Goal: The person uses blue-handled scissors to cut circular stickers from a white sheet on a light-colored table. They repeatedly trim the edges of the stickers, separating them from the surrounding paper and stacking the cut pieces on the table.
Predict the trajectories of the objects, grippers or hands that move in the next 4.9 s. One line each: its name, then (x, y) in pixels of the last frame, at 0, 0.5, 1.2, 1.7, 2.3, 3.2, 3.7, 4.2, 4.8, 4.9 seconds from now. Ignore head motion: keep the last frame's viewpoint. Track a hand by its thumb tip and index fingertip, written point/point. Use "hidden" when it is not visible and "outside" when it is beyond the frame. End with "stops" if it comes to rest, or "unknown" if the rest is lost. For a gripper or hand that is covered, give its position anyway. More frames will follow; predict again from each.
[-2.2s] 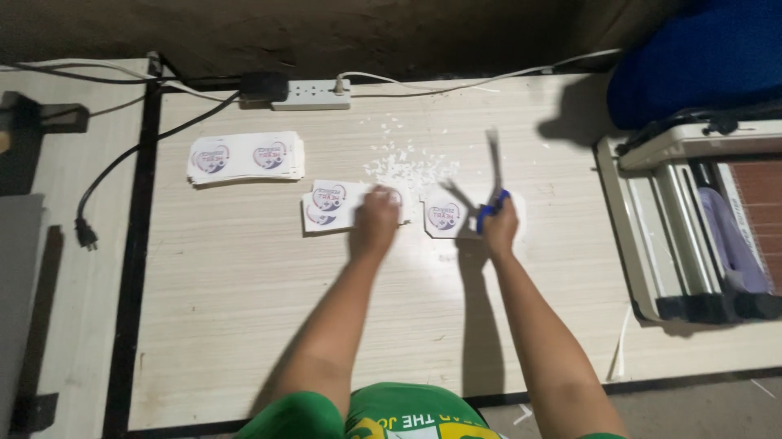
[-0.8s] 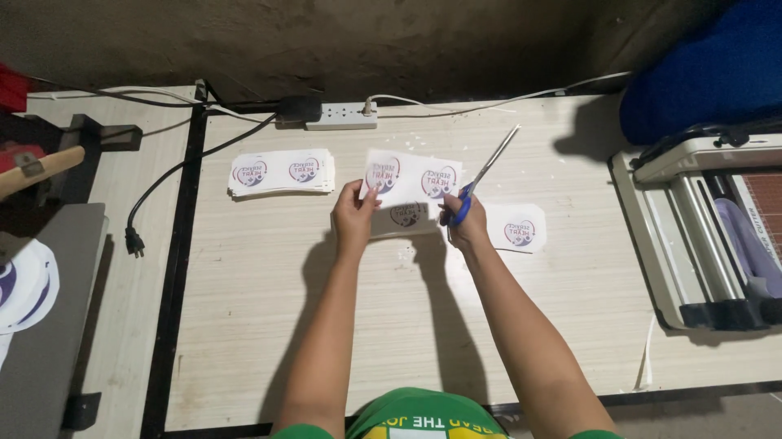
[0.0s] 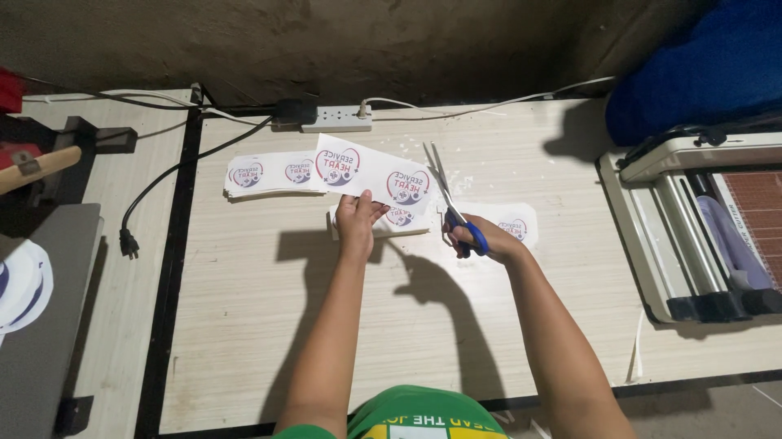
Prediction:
blue-handled scissors: (451, 210) (448, 209) (450, 208) (447, 205) (446, 205) (459, 184) (443, 207) stops
white sheet with two round logos: (373, 174) (368, 174) (375, 189) (394, 203) (394, 205) (394, 213) (373, 198) (368, 196) (368, 189) (369, 187)
left hand: (367, 191)/(372, 187) (363, 191)/(368, 185) (357, 193)/(363, 191) (376, 200)/(376, 190) (377, 202)/(377, 192) (425, 231)/(419, 210) (383, 206)/(384, 200) (379, 205)/(382, 199) (377, 202)/(380, 200) (366, 196)/(364, 193)
right hand: (453, 230)/(446, 232) (454, 232)/(443, 232) (449, 232)/(450, 236) (448, 224)/(442, 229) (442, 223)/(448, 232) (435, 199)/(441, 199) (445, 223)/(431, 229) (450, 233)/(437, 238) (447, 232)/(449, 237) (444, 234)/(452, 239)

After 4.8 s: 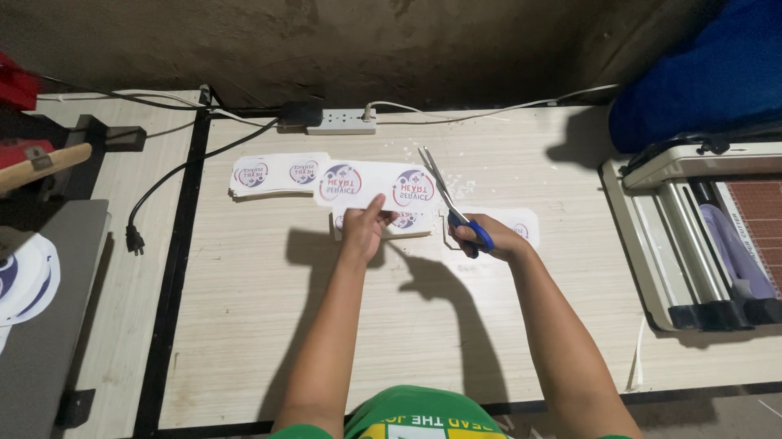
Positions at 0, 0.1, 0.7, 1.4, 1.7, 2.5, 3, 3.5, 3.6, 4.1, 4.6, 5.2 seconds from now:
blue-handled scissors: (452, 209) (452, 209) (452, 205) (451, 206) (454, 202) (555, 195) (545, 217) (543, 215) (548, 218) (430, 206) (448, 208) (457, 207)
white sheet with two round logos: (376, 187) (378, 184) (398, 206) (398, 207) (395, 209) (485, 213) (490, 228) stops
white sheet with two round logos: (385, 222) (385, 222) (385, 222) (385, 222) (385, 222) (385, 222) (385, 222) (385, 222) (385, 222) (380, 217) (378, 214) (382, 206)
left hand: (385, 199)/(389, 198) (375, 193)/(373, 190) (385, 203)/(382, 186) (386, 204)/(381, 188) (382, 204)/(377, 187) (443, 207)/(445, 196) (454, 224)/(458, 217) (431, 227)/(431, 210) (416, 230)/(409, 208) (388, 234)/(391, 219) (378, 229)/(383, 227) (383, 202)/(387, 204)
right hand: (456, 230)/(457, 235) (452, 233)/(460, 238) (459, 225)/(450, 231) (447, 219)/(450, 232) (463, 199)/(454, 223) (529, 206)/(539, 204) (534, 234)/(540, 228) (527, 229)/(542, 226) (527, 227)/(544, 226) (424, 220)/(430, 213) (432, 220)/(438, 220) (440, 218)/(444, 221)

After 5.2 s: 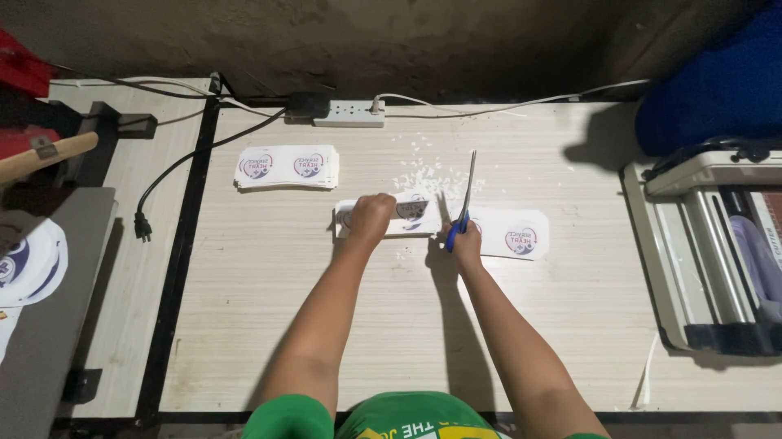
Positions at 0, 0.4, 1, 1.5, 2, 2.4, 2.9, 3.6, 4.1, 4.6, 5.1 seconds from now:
blue-handled scissors: (464, 212) (471, 200) (469, 191) (480, 181) (441, 227) (435, 224) (437, 225) (457, 226) (456, 228) (459, 225) (461, 215)
white sheet with two round logos: (385, 209) (403, 204) (411, 242) (397, 217) (377, 194) (383, 193) (380, 191) (388, 185) (392, 184) (401, 195) (409, 215)
left hand: (386, 204)/(390, 207) (405, 197)/(410, 195) (402, 228)/(399, 229) (423, 240)/(423, 218) (387, 200)/(388, 188) (392, 198)/(399, 190) (388, 195)/(392, 187) (393, 202)/(393, 204) (392, 201)/(394, 201) (383, 192)/(381, 192) (394, 204)/(398, 199)
right hand: (445, 223)/(450, 226) (460, 194)/(451, 206) (444, 205)/(448, 204) (449, 193)/(464, 187) (435, 245)/(424, 246) (432, 234)/(415, 243) (429, 233)/(426, 247) (463, 251)/(456, 253) (457, 252)/(457, 256) (457, 251)/(460, 253) (459, 242)/(463, 242)

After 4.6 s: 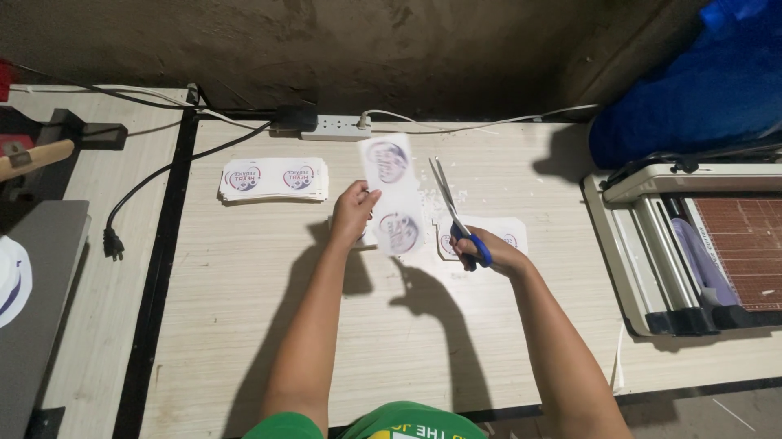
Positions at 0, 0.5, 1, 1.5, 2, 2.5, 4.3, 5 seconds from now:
blue-handled scissors: (456, 219) (459, 210) (458, 211) (469, 186) (456, 211) (456, 216) (379, 202) (395, 200)
white sheet with two round logos: (392, 196) (402, 214) (404, 216) (410, 207) (377, 201) (376, 200) (471, 233) (471, 233)
white sheet with two round logos: (373, 230) (373, 230) (373, 230) (373, 230) (373, 230) (373, 230) (373, 230) (371, 211)
left hand: (378, 192)/(375, 193) (392, 202)/(394, 198) (391, 204)/(394, 199) (411, 228)/(413, 214) (381, 208)/(387, 206) (381, 207)/(386, 204) unknown
right hand: (458, 242)/(455, 247) (461, 234)/(458, 236) (458, 233)/(462, 239) (445, 200)/(448, 199) (463, 226)/(451, 232) (465, 236)/(459, 242) (385, 217)/(388, 205) (390, 219)/(395, 213)

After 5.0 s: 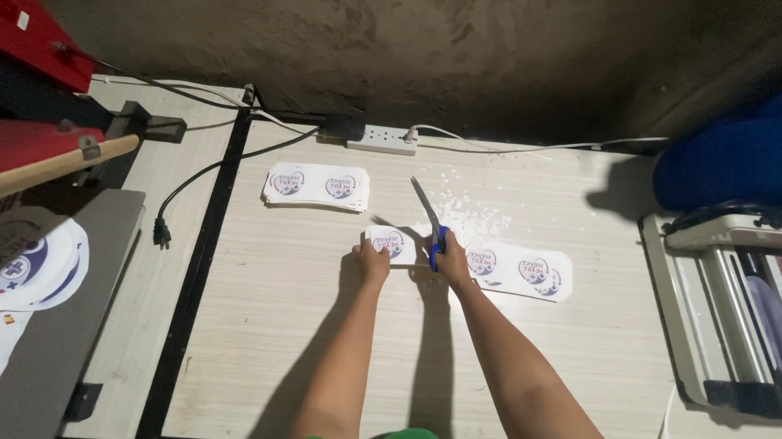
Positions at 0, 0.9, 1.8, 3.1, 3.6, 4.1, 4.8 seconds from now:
blue-handled scissors: (435, 228) (488, 236) (492, 259) (506, 279) (511, 272) (509, 267) (507, 265)
white sheet with two round logos: (409, 246) (426, 246) (433, 244) (440, 251) (438, 254) (444, 264) (451, 266)
left hand: (385, 249)/(370, 241) (382, 242)/(383, 239) (409, 247)/(421, 248) (414, 251)/(424, 255) (408, 241)/(410, 235) (414, 238)/(415, 227) (421, 240)/(422, 230)
right hand: (428, 247)/(433, 241) (464, 245)/(471, 242) (481, 272)/(473, 272) (510, 308)/(498, 302) (504, 297)/(507, 297) (510, 295)/(500, 289) (506, 291)/(502, 292)

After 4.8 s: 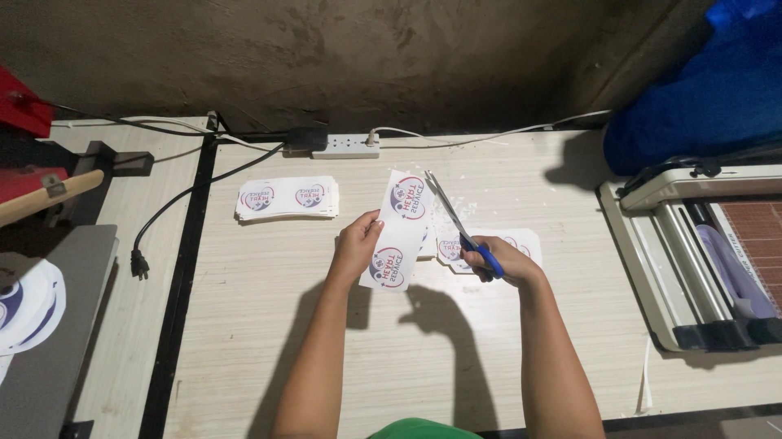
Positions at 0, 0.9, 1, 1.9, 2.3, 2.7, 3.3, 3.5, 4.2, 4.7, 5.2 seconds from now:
blue-handled scissors: (464, 234) (473, 191) (474, 182) (475, 218) (474, 220) (475, 220) (483, 210) (481, 208) (482, 202) (541, 195) (548, 222)
white sheet with two round logos: (398, 232) (415, 235) (422, 236) (390, 194) (388, 192) (384, 190) (413, 219) (415, 221) (410, 233) (480, 238) (492, 242)
left hand: (382, 223)/(383, 215) (405, 216)/(409, 210) (406, 218)/(413, 214) (388, 203)/(397, 203) (388, 201)/(397, 202) (386, 202)/(394, 203) (398, 215)/(401, 217) (400, 216)/(404, 218) (397, 225)/(396, 227) (445, 235)/(440, 221) (468, 265)/(458, 246)
right hand: (465, 256)/(467, 261) (455, 213)/(461, 209) (457, 206)/(463, 203) (483, 240)/(470, 244) (481, 245)/(477, 247) (479, 246)/(483, 247) (485, 236)/(482, 235) (483, 232)/(482, 232) (471, 224)/(475, 220) (525, 211)/(527, 209) (532, 237)/(544, 233)

